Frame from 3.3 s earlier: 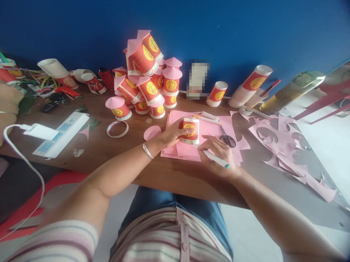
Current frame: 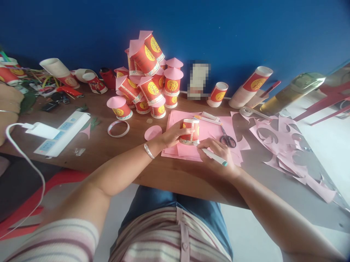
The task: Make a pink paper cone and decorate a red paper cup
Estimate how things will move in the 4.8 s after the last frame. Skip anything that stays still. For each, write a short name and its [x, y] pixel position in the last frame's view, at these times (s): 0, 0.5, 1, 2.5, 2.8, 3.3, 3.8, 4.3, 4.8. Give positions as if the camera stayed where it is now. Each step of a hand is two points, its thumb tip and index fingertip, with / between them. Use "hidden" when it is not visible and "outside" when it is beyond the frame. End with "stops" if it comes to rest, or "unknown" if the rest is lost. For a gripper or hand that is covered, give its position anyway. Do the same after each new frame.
right hand: [200, 148]/[198, 152] [200, 149]/[199, 152] [200, 149]/[199, 152] [202, 149]/[201, 154] [200, 153]/[199, 157] [196, 156]/[194, 158] [198, 155]/[196, 156] [200, 149]/[198, 151] [201, 147]/[198, 149]

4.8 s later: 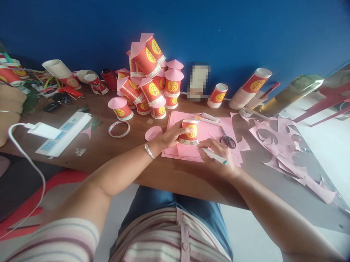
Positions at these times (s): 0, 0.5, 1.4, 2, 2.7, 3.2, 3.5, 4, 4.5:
right hand: [201, 148]/[199, 150] [200, 149]/[199, 151] [200, 150]/[197, 152] [199, 151]/[196, 153] [202, 150]/[200, 153] [200, 153]/[198, 157] [198, 156]/[196, 157] [198, 154]/[197, 156] [201, 149]/[199, 151]

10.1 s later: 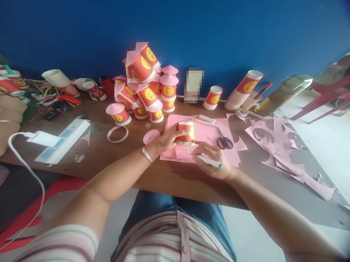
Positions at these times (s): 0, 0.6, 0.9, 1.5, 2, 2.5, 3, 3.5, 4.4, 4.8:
red paper cup with yellow emblems: [185, 133] [185, 132] [187, 132] [186, 128] [187, 129] [186, 126] [186, 125] [186, 128] [190, 128] [184, 124]
white marker with green end: [209, 161] [212, 161] [211, 162] [210, 162] [211, 161] [211, 160] [213, 144] [211, 142] [207, 142] [206, 142]
left hand: [191, 130]/[195, 126] [188, 129]/[193, 123] [188, 129]/[195, 122] [185, 122]/[192, 123] [188, 134]/[194, 123] [184, 128]/[191, 122] [187, 129]/[190, 122] [193, 133]/[193, 124] [189, 136]/[196, 124] [188, 135]/[193, 123]
right hand: [195, 157]/[193, 158] [197, 155]/[194, 157] [196, 155]/[194, 157] [196, 156]/[194, 158] [197, 156]/[194, 158] [198, 156]/[194, 157] [205, 141]/[202, 134] [201, 141]/[201, 130] [198, 141]/[198, 130] [200, 141]/[197, 132]

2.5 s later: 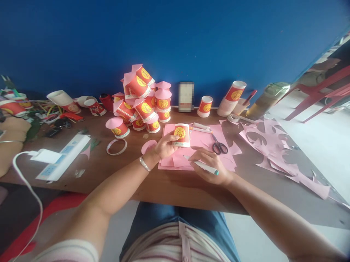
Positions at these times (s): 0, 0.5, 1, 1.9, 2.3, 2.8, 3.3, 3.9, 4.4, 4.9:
white marker with green end: [205, 167] [207, 151] [205, 149] [202, 149] [201, 149] [202, 150] [203, 151] [206, 151] [210, 147] [216, 141]
left hand: [180, 137]/[186, 131] [182, 138]/[185, 131] [187, 142]/[188, 133] [184, 145]/[190, 133] [183, 143]/[187, 132] [182, 144]/[186, 132] [181, 145]/[187, 132] [179, 142]/[185, 132] [182, 145]/[187, 134] [188, 147]/[191, 130]
right hand: [193, 163]/[190, 165] [199, 148]/[195, 142] [197, 148]/[195, 138] [194, 149]/[193, 138] [195, 148]/[192, 140] [196, 147]/[192, 140] [197, 146]/[194, 141] [197, 145]/[194, 146] [198, 142]/[203, 146] [200, 135]/[203, 137]

